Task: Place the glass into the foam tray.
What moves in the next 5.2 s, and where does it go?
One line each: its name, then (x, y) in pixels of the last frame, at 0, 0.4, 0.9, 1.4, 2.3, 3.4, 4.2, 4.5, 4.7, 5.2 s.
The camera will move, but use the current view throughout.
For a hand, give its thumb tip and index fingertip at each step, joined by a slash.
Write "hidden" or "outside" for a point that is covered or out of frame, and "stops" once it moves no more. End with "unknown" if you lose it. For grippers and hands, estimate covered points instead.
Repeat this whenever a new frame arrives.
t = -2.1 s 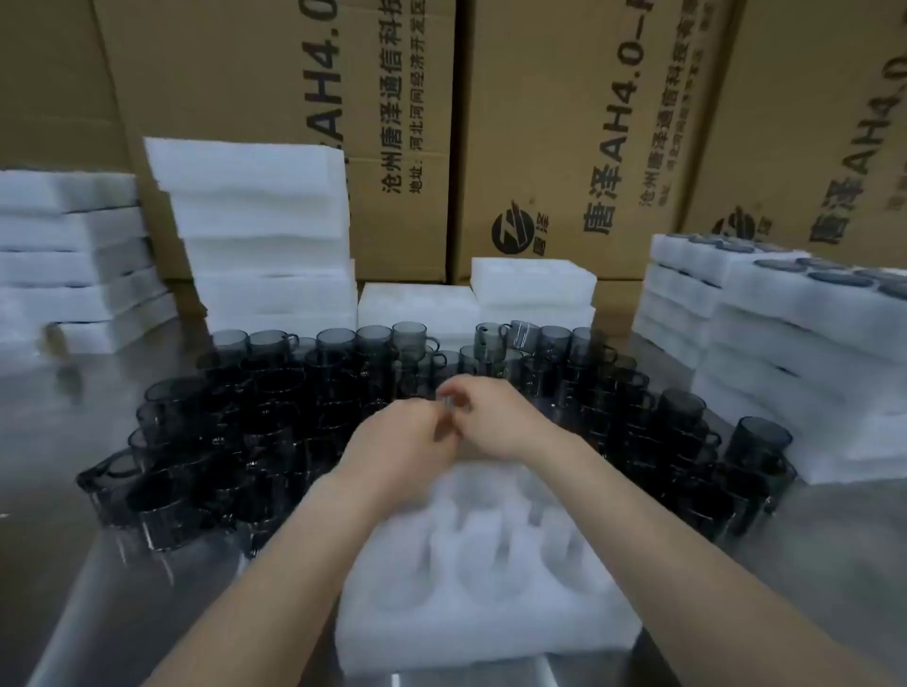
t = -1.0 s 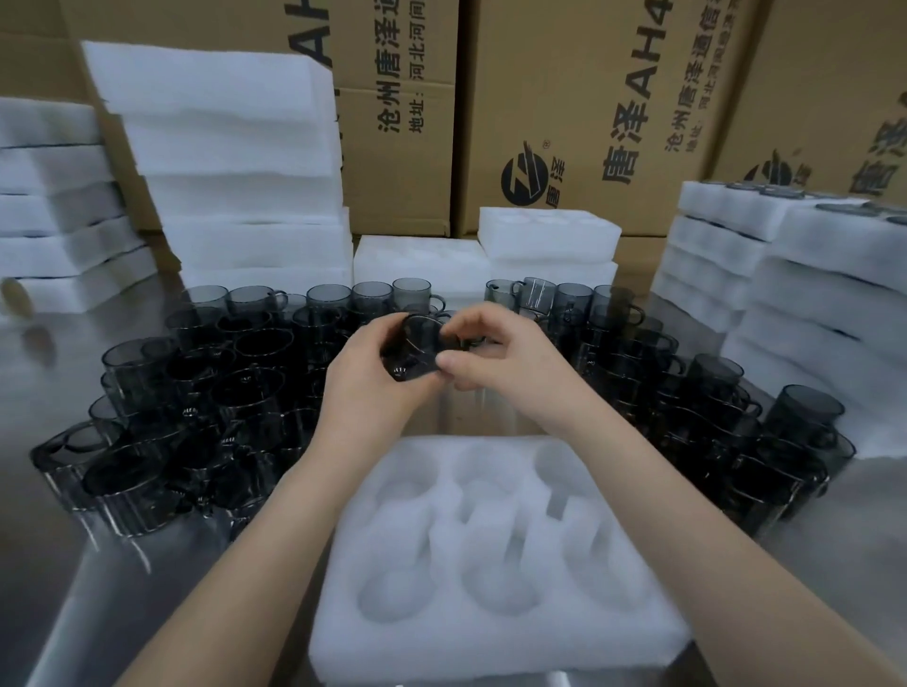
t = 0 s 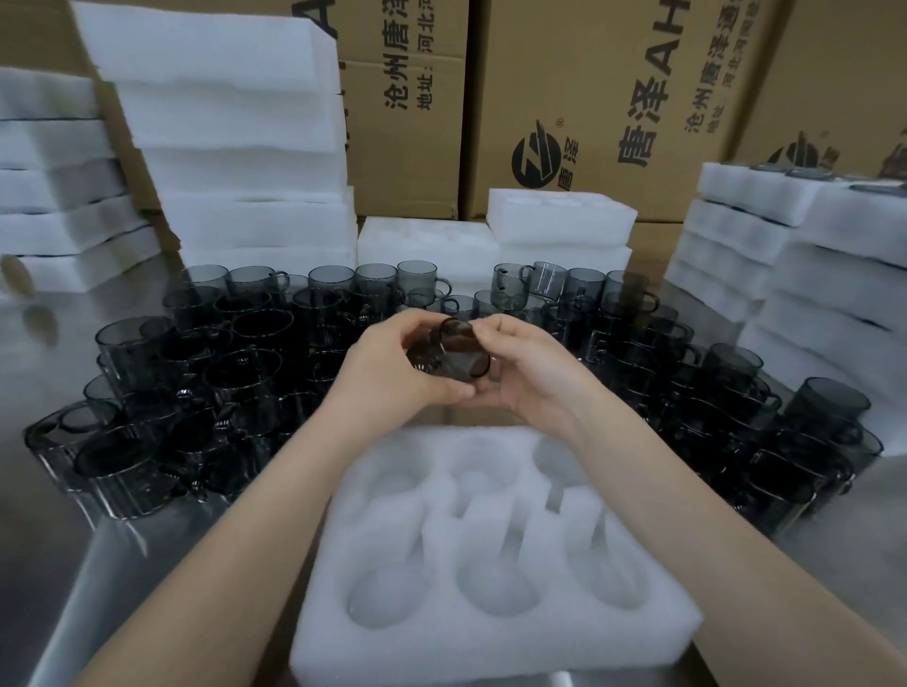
smoky gray glass mug: (451, 351) (449, 351) (446, 331) (443, 359) (455, 371) (430, 345) (470, 334) (464, 334) (467, 338) (460, 349)
left hand: (467, 394)/(458, 326) (467, 398)/(465, 330) (476, 359)/(427, 314) (467, 407)/(458, 343) (478, 411)/(467, 356) (467, 383)/(442, 316) (510, 400)/(487, 310) (482, 369)/(465, 298) (476, 379)/(459, 293) (452, 389)/(461, 302)
right hand: (465, 328)/(465, 336) (436, 367)/(466, 339) (491, 302)/(450, 320) (442, 365)/(447, 330) (439, 352)/(462, 344) (458, 341)/(444, 346) (457, 329)/(457, 301) (463, 313)/(449, 302) (481, 302)/(454, 311) (470, 313)/(438, 328)

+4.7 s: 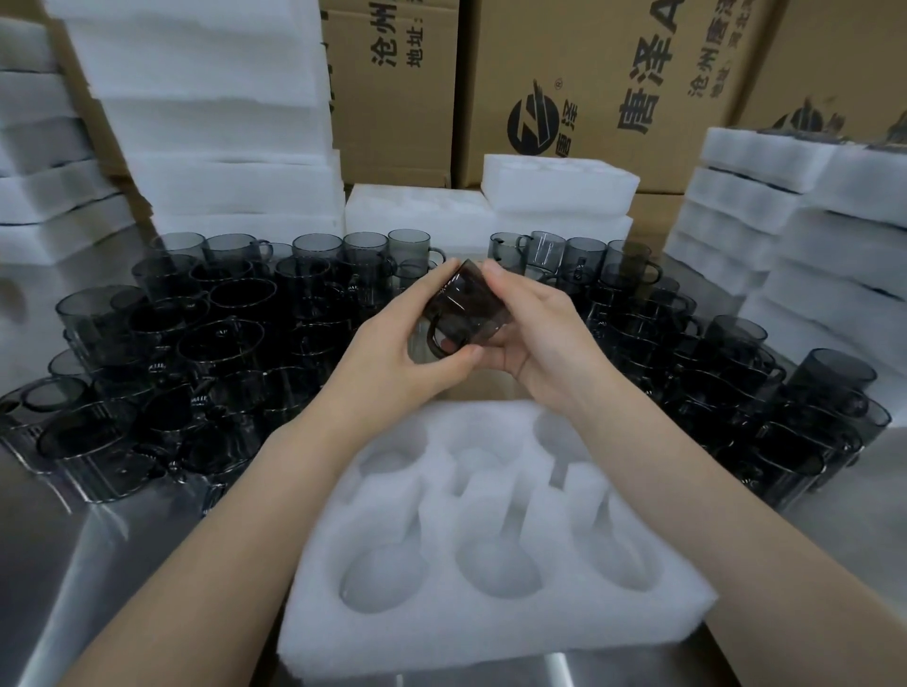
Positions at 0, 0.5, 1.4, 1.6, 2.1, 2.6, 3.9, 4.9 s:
smoky gray glass mug: (465, 307) (457, 320) (471, 326) (477, 314) (445, 301) (441, 324) (461, 292) (405, 386)
left hand: (475, 351)/(456, 259) (449, 362)/(458, 268) (486, 385)/(481, 273) (488, 380)/(482, 265) (456, 348)/(422, 246) (475, 373)/(452, 274) (480, 325)/(462, 278) (365, 299)/(416, 311)
right hand: (480, 267)/(450, 278) (468, 280)/(432, 298) (479, 281)/(443, 288) (469, 286)/(442, 292) (468, 281)/(445, 288) (444, 309)/(460, 291) (470, 290)/(451, 260) (373, 369)/(367, 356)

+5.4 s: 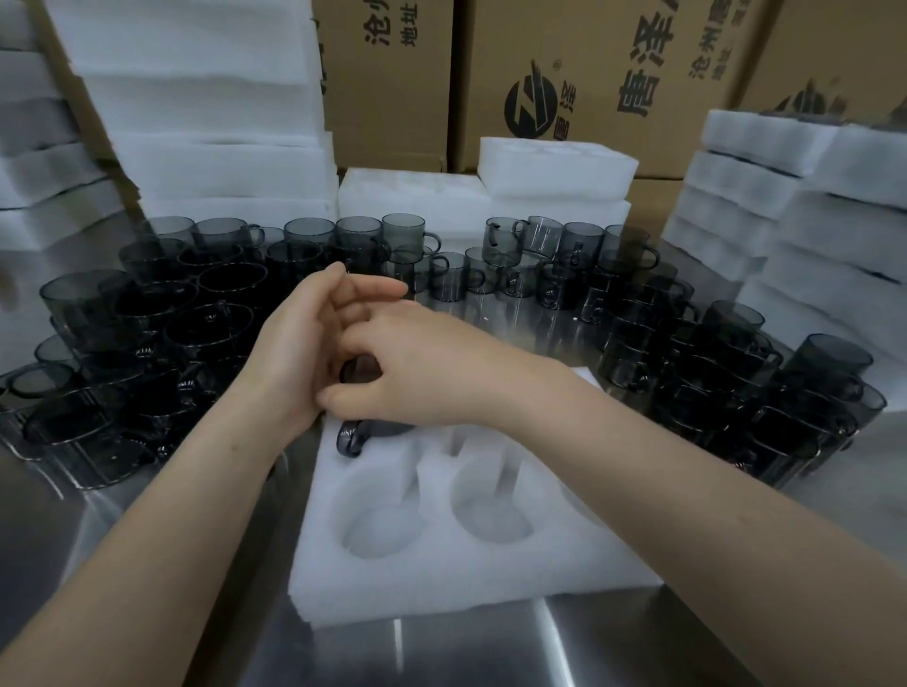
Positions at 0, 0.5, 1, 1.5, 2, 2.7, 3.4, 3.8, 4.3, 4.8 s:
smoky gray glass mug: (371, 404) (361, 420) (382, 412) (394, 412) stops
smoky gray glass mug: hidden hidden hidden (599, 313) (556, 299) (447, 306) (455, 303) (456, 307) (457, 300) (437, 293)
left hand: (340, 268)/(405, 292) (362, 276)/(409, 301) (380, 289)/(420, 305) (458, 378)/(446, 388) (474, 387)/(463, 349) (478, 346)/(461, 277) (472, 357)/(464, 276) (487, 358)/(476, 282) (469, 329)/(469, 265) (457, 304)/(441, 257)
right hand: (315, 395)/(336, 388) (326, 408)/(346, 375) (347, 410)/(345, 388) (605, 319)/(611, 322) (545, 286)/(568, 307) (458, 324)/(456, 256) (482, 286)/(466, 277) (444, 332)/(469, 289) (485, 276)/(475, 293) (492, 275)/(481, 310)

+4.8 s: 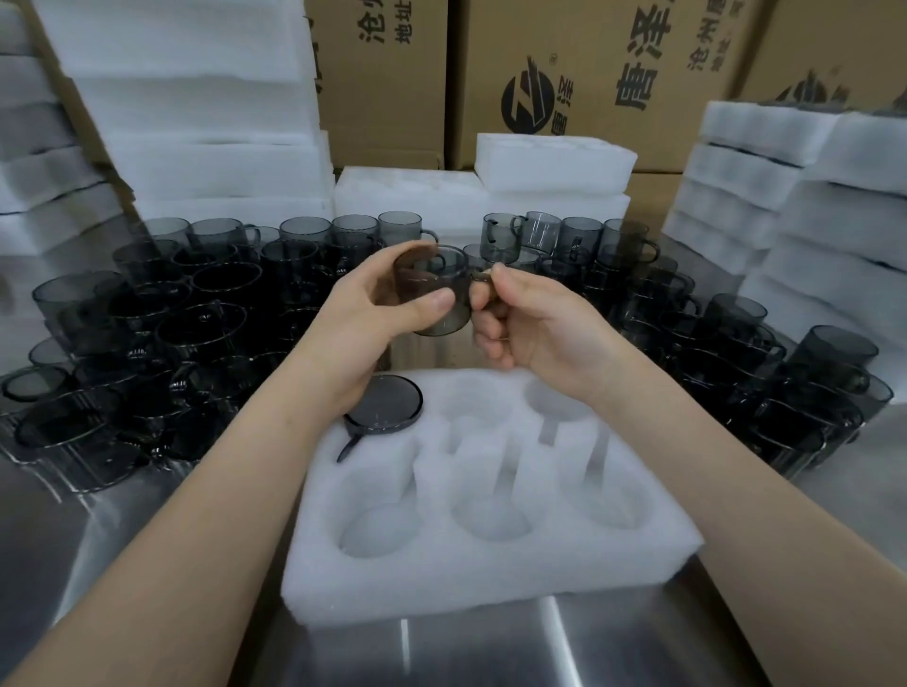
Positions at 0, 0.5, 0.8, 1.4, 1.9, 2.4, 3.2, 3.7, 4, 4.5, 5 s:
smoky gray glass mug: (432, 289) (441, 305) (449, 299) (456, 306) (470, 297) (474, 304) (480, 316) (458, 301) (454, 311) (448, 298) (458, 314)
left hand: (452, 300)/(437, 253) (445, 318)/(441, 280) (450, 329)/(445, 262) (493, 349)/(471, 246) (486, 350)/(491, 239) (479, 356)/(486, 247) (479, 366)/(495, 241) (494, 352)/(475, 258) (494, 357)/(459, 279) (493, 337)/(446, 277) (488, 364)/(480, 276)
right hand: (488, 270)/(477, 305) (490, 253)/(494, 310) (485, 256)/(477, 280) (464, 277)/(438, 276) (493, 249)/(438, 273) (489, 252)/(448, 270) (488, 263)/(454, 274) (494, 247)/(456, 249) (465, 296)/(448, 276) (477, 290)/(446, 265) (479, 267)/(479, 288)

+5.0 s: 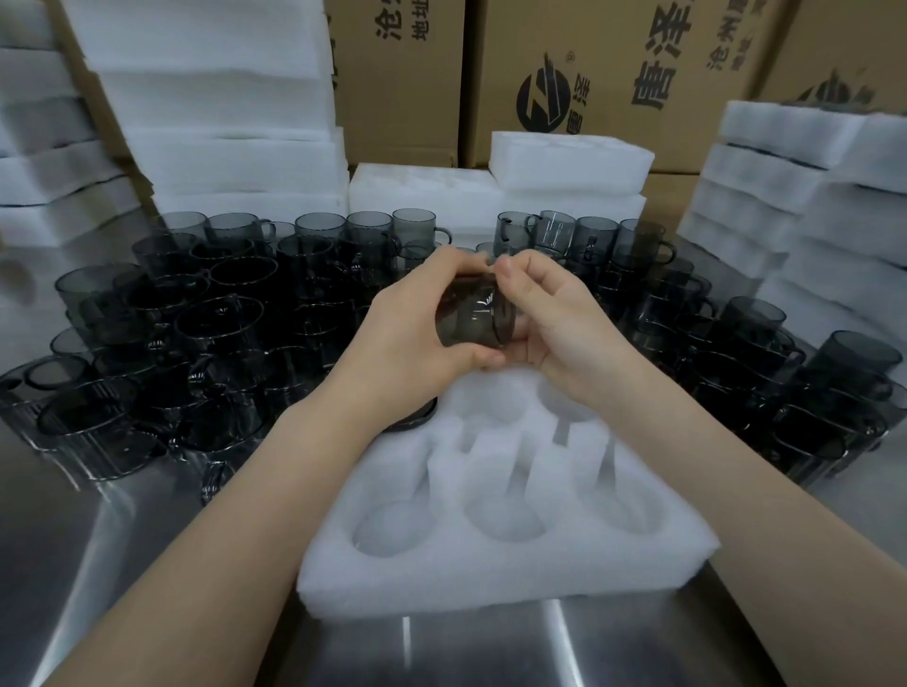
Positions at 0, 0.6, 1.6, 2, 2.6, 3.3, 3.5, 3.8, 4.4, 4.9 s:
smoky gray glass mug: (473, 312) (481, 286) (493, 381) (476, 409) (489, 396) stops
smoky gray glass mug: hidden hidden hidden hidden (601, 311) (549, 304) (512, 291) (474, 294) (483, 285) (501, 316)
left hand: (503, 362)/(497, 274) (473, 331)/(464, 214) (417, 335)/(465, 311) (413, 329)/(463, 311) (455, 332)/(491, 331) (535, 409)/(510, 293) (561, 355)/(521, 260) (507, 330)/(492, 284) (513, 314)/(487, 259) (515, 351)/(500, 284)
right hand: (496, 264)/(495, 286) (520, 244)/(507, 257) (464, 415)/(442, 372) (448, 413)/(412, 349) (591, 313)/(609, 324) (545, 262)/(561, 292) (503, 239)/(531, 249) (473, 293)/(482, 272) (511, 274)/(491, 253) (507, 255)/(522, 289)

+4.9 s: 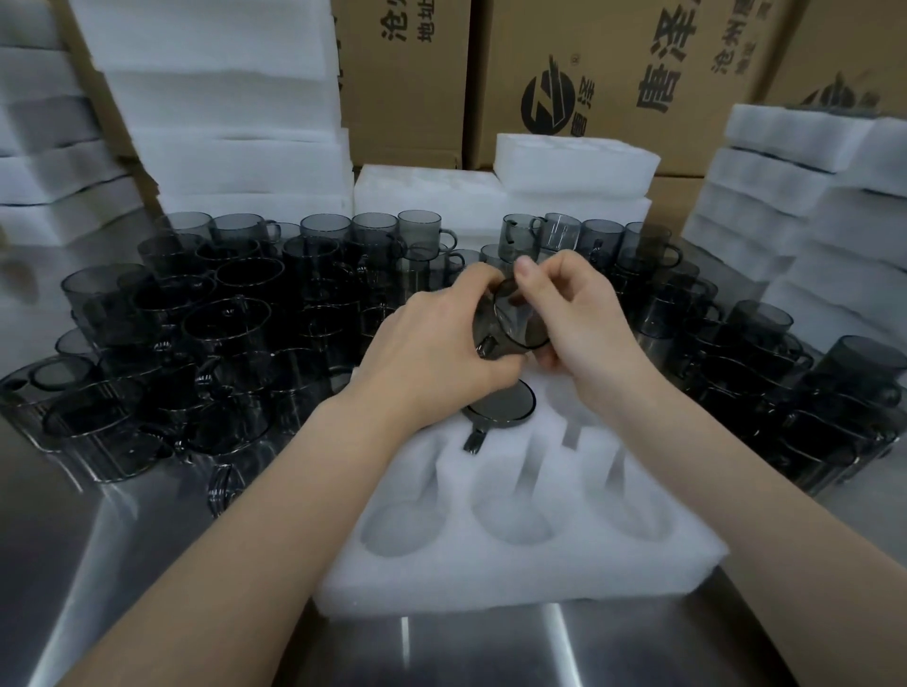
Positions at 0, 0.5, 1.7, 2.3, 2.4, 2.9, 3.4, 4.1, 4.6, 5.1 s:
smoky gray glass mug: (509, 319) (484, 272) (496, 298) (463, 285) (455, 290) (467, 305) (487, 296) (496, 302) (491, 300) (500, 297)
left hand: (523, 354)/(509, 287) (510, 292)/(476, 244) (526, 342)/(500, 269) (495, 314)/(464, 238) (478, 297)/(459, 248) (497, 335)/(471, 269) (474, 319)/(478, 241) (511, 356)/(508, 259) (504, 353)/(498, 254) (528, 361)/(510, 239)
right hand: (515, 258)/(530, 292) (522, 260)/(483, 241) (528, 253)/(515, 256) (505, 269)/(503, 321) (498, 282)/(491, 311) (506, 256)/(527, 331) (485, 282)/(470, 263) (516, 253)/(471, 274) (514, 258)/(477, 289) (520, 251)/(457, 277)

